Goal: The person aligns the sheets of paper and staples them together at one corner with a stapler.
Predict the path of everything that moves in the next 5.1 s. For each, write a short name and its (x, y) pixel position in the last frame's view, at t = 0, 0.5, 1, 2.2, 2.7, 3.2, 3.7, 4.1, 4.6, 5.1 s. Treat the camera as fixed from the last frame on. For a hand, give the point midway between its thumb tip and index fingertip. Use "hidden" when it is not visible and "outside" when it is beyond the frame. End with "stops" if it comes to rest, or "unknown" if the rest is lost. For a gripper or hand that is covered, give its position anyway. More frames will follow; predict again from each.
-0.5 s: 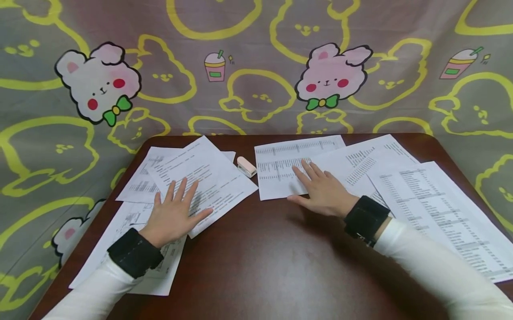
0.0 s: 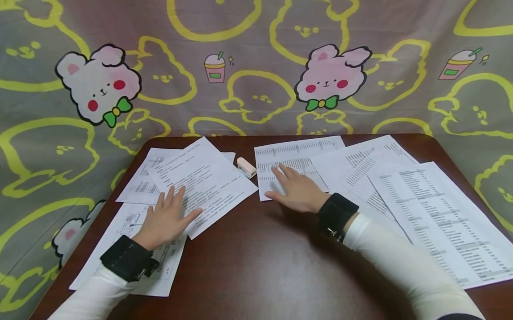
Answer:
paper sheet with text paragraphs: (201, 182) (201, 182) (200, 183) (192, 186) (191, 191) (195, 186) (213, 180) (235, 172) (267, 176) (291, 190)
left hand: (184, 196) (172, 192) (161, 190) (162, 205) (157, 211) (160, 211) (176, 205) (199, 196) (225, 194) (247, 203)
right hand: (258, 179) (244, 182) (238, 187) (226, 186) (225, 184) (224, 189) (240, 190) (260, 186) (288, 191) (309, 206)

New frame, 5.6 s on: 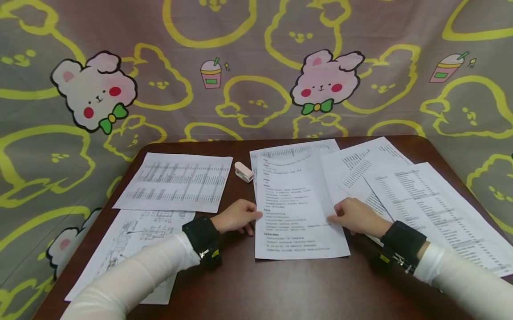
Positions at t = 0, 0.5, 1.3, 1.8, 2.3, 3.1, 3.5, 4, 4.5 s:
left hand: (251, 216) (249, 217) (244, 218) (215, 207) (184, 204) (157, 201) (151, 203) (154, 189) (162, 191)
right hand: (315, 219) (317, 221) (322, 217) (309, 202) (290, 190) (263, 183) (258, 179) (246, 177) (234, 176)

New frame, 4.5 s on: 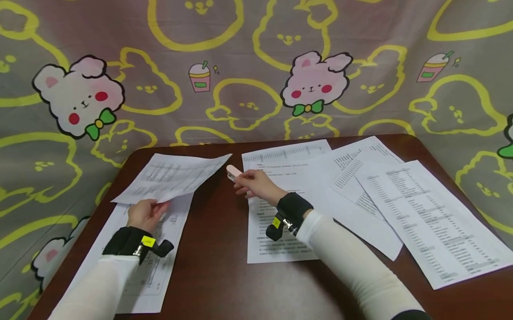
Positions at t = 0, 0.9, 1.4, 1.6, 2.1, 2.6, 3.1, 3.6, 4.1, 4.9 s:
paper sheet with printed table: (170, 179) (192, 200) (212, 211) (221, 211) (241, 205) (264, 198) (283, 203) (287, 207) stops
left hand: (153, 197) (153, 206) (170, 202) (177, 201) (195, 196) (215, 193) (233, 197) (240, 199) (244, 204) (243, 203)
right hand: (226, 179) (225, 162) (226, 180) (234, 180) (254, 176) (278, 173) (295, 179) (302, 187) (307, 193) (307, 195)

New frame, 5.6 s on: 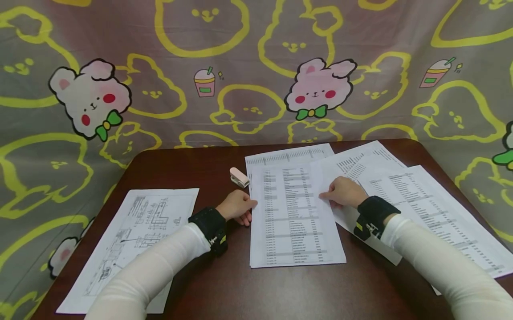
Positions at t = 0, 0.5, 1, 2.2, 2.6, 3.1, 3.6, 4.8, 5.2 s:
paper sheet with technical drawing: (132, 244) (132, 244) (132, 244) (132, 244) (132, 244) (132, 244) (132, 244) hidden (176, 234)
left hand: (245, 206) (243, 208) (236, 210) (195, 213) (172, 214) (135, 215) (111, 220) unknown
right hand: (311, 197) (309, 194) (299, 191) (252, 197) (238, 198) (214, 200) (204, 210) (198, 208) (202, 210)

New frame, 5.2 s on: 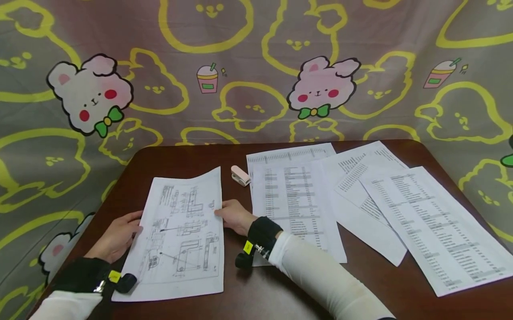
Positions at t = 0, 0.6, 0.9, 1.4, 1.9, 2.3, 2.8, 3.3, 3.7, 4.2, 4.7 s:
paper sheet with technical drawing: (177, 232) (193, 222) (207, 213) (227, 201) (248, 195) (267, 195) (283, 200) (293, 206) (294, 209) stops
left hand: (138, 215) (151, 205) (164, 199) (180, 188) (200, 186) (218, 186) (235, 187) (245, 196) stops
right hand: (203, 208) (217, 196) (227, 187) (243, 175) (262, 171) (278, 173) (294, 179) (302, 185) (305, 190) (308, 193) (314, 190)

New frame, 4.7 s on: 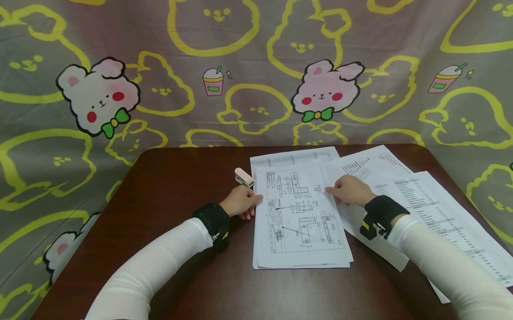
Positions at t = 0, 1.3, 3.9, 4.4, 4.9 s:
paper sheet with printed table: (436, 230) (436, 230) (422, 234) (419, 226) (387, 213)
left hand: (249, 201) (283, 195) (370, 213) (363, 212) (333, 196)
right hand: (317, 193) (378, 198) unknown

